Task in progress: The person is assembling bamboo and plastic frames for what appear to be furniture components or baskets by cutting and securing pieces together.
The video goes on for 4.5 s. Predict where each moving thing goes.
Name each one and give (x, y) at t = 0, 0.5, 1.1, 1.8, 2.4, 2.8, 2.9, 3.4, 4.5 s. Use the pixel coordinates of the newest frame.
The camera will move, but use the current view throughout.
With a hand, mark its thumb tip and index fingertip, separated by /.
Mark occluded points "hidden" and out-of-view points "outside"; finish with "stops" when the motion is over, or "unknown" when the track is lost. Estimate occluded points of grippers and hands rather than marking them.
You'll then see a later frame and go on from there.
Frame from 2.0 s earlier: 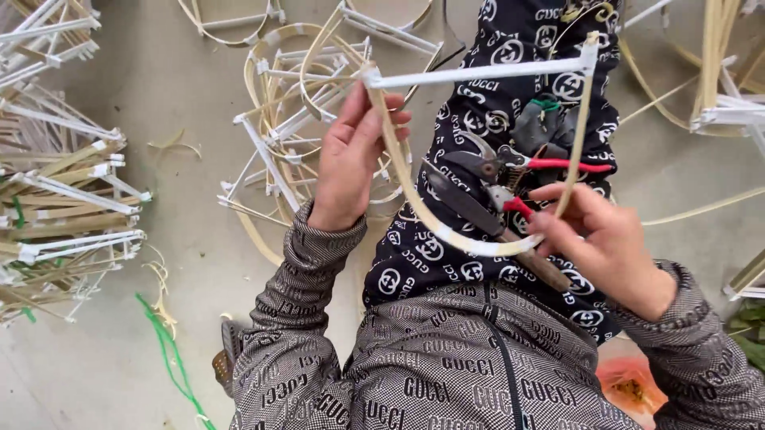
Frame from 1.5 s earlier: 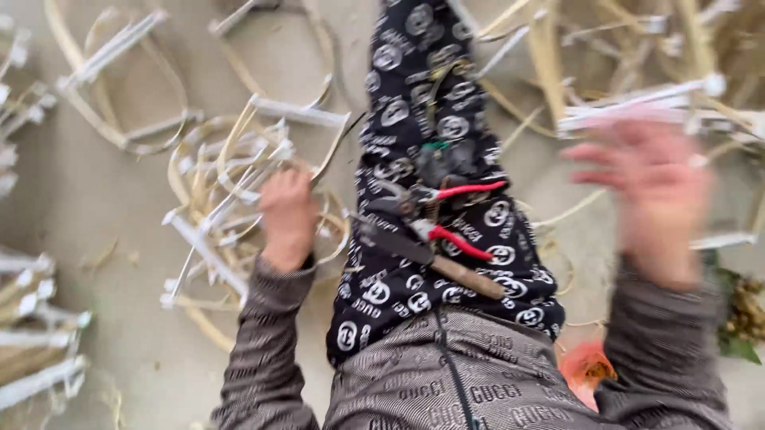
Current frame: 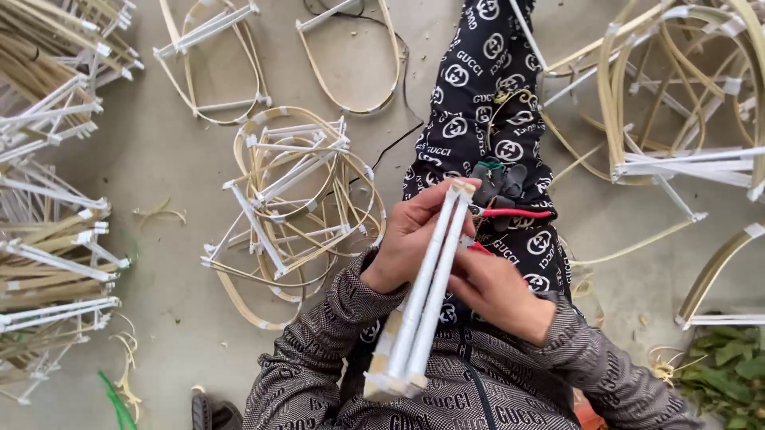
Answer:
U-shaped bamboo frame with white crossbars: (412, 299) (414, 332) (418, 334) (422, 338) (397, 239) (461, 241) (461, 241) (402, 275) (353, 208)
red-handled pruning shears: (476, 247) (478, 242) (509, 252) (499, 258) (537, 203) (506, 192) (502, 190) (539, 201) (501, 256)
left hand: (455, 211)/(469, 181) (448, 230)/(471, 195) (456, 242)/(474, 224) (462, 251)/(482, 238) (326, 168)/(331, 133) (436, 246)/(453, 202) (468, 222)/(474, 179) (438, 183)/(456, 162) (377, 154)/(387, 127)
right hand: (446, 277)/(446, 255) (474, 247)/(473, 197) (516, 271)/(515, 223) (496, 267)/(500, 232) (517, 228)/(502, 203) (466, 215)/(465, 201) (467, 214)/(462, 203) (520, 229)/(528, 198) (496, 285)/(482, 227)

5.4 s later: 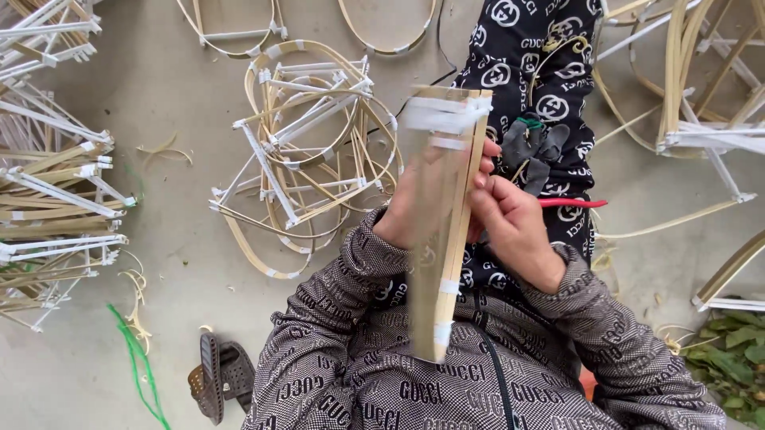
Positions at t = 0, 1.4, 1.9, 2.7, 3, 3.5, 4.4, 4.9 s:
U-shaped bamboo frame with white crossbars: (387, 18) outside (595, 71) (460, 182) (399, 192) (407, 224) (508, 276) (509, 271)
left hand: (465, 143)/(475, 108) (432, 37)/(438, 15) (480, 223)/(492, 219) (423, 53)/(430, 13) (438, 94)/(462, 68) (458, 146)/(482, 133) (491, 268)/(493, 272) unknown
right hand: (478, 196)/(472, 202) (654, 152)/(629, 123) (600, 120)/(578, 111) (498, 265)/(512, 227) (506, 242)/(511, 177) (529, 252)/(521, 176) (521, 276)/(523, 286) (529, 281)/(542, 288)

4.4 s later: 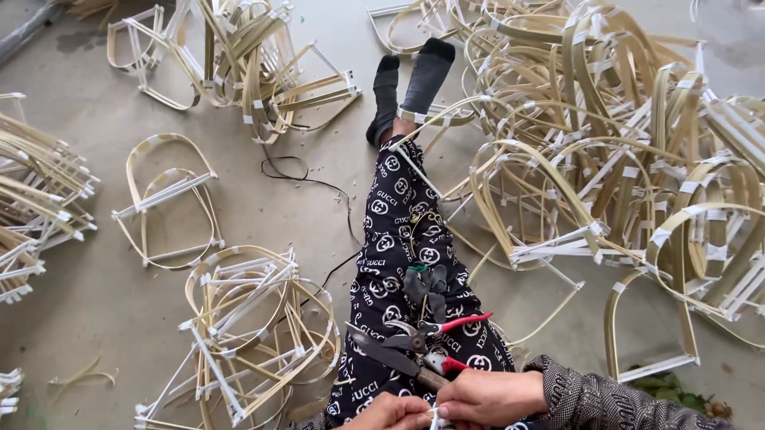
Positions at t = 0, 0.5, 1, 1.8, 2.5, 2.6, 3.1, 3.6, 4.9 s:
U-shaped bamboo frame with white crossbars: (435, 418) (436, 414) (437, 410) (366, 427) outside outside outside (370, 349) (338, 356)
red-handled pruning shears: (440, 361) (440, 361) (440, 361) (440, 337) (439, 381) (442, 378) (448, 333) (446, 324) (453, 323)
right hand: (441, 413)/(449, 425) (452, 417)/(468, 422) (444, 405)/(460, 413) (457, 355)/(439, 312) (448, 398)/(427, 338) (446, 393)/(426, 333) (445, 348)/(451, 341) (420, 336)/(415, 315) (438, 354)/(443, 298)

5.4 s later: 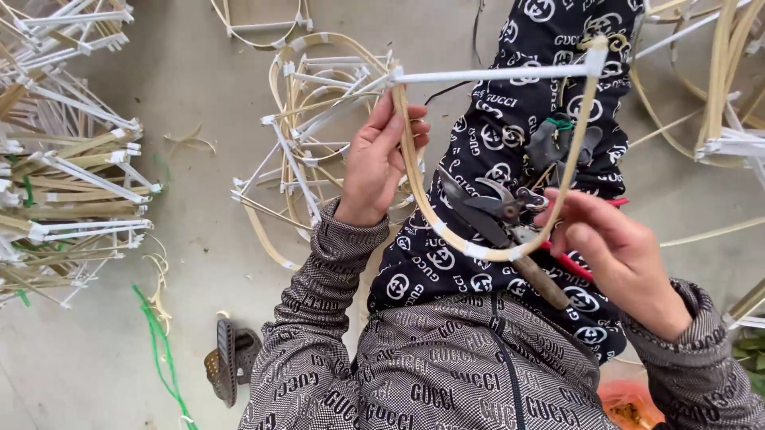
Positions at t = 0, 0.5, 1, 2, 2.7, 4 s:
U-shaped bamboo frame with white crossbars: (496, 155) (606, 146) (513, 129) (534, 130) (547, 155) (487, 140)
gray work glove with green cuff: (559, 143) (559, 143) (546, 142) (631, 128) (592, 108) (524, 185)
left hand: (394, 115)/(398, 82) (481, 209)/(503, 190) (473, 219)/(490, 202) (463, 199)/(484, 185) (484, 222)/(498, 207) (476, 213)/(492, 199)
right hand: (566, 232)/(551, 194) (576, 285)/(559, 266) (550, 150)/(552, 145) (643, 127)/(666, 118) (573, 115)/(576, 102) (500, 180)/(511, 160)

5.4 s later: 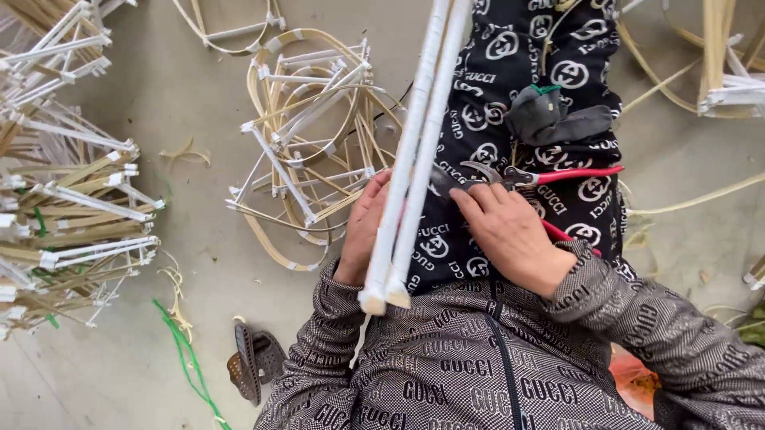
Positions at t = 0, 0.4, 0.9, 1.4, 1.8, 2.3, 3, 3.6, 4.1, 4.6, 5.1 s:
U-shaped bamboo frame with white crossbars: (412, 161) (419, 181) (472, 179) (493, 214) (503, 214) (494, 216) (497, 231) (510, 237) (522, 246) (524, 248) (489, 233)
wooden-handled knife: (460, 191) (516, 239) (537, 243) (545, 311) (549, 313) (546, 316) (551, 305) (547, 306) (535, 317) (539, 310) (548, 309)
left hand: (386, 190)/(396, 173) (390, 188)/(403, 174) (426, 210)/(443, 196) (440, 222)/(453, 209) (442, 223)/(452, 213) (438, 224)/(450, 212) (442, 230)/(454, 221) (442, 229)/(454, 220) stops
right hand: (468, 232)/(458, 196) (508, 252)/(512, 238) (495, 232)/(486, 205) (475, 235)/(474, 194) (476, 243)/(464, 201) (471, 244)/(466, 201) (478, 241)/(467, 211) (473, 234)/(459, 218) (461, 243)/(448, 210) (467, 240)/(450, 214) (474, 234)/(455, 206)

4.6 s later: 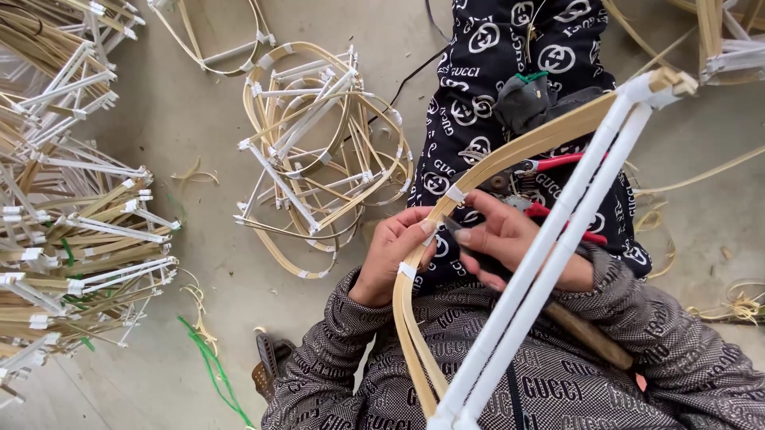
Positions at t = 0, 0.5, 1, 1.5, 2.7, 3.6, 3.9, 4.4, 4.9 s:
U-shaped bamboo frame with white crossbars: (520, 239) (484, 227) (515, 235) (505, 216) (481, 183) (491, 179) (504, 191) (508, 190) (468, 186)
wooden-handled knife: (540, 301) (552, 299) (545, 306) (546, 298) (588, 252) (544, 303) (565, 274) (551, 290) (582, 253)
left hand: (429, 224)/(444, 216) (430, 225)/(445, 215) (432, 219)/(446, 211) (432, 221)/(446, 213) (426, 246)/(444, 235) (426, 240)/(442, 227) (424, 251)/(441, 237) (425, 244)/(443, 231) (417, 253)/(434, 242)
right hand: (459, 237)/(442, 211) (468, 230)/(450, 203) (457, 239)/(443, 204) (461, 235)/(453, 202) (527, 167)/(510, 152) (460, 233)/(445, 208) (479, 205)/(463, 192) (462, 225)/(448, 225) (512, 173)/(495, 160)

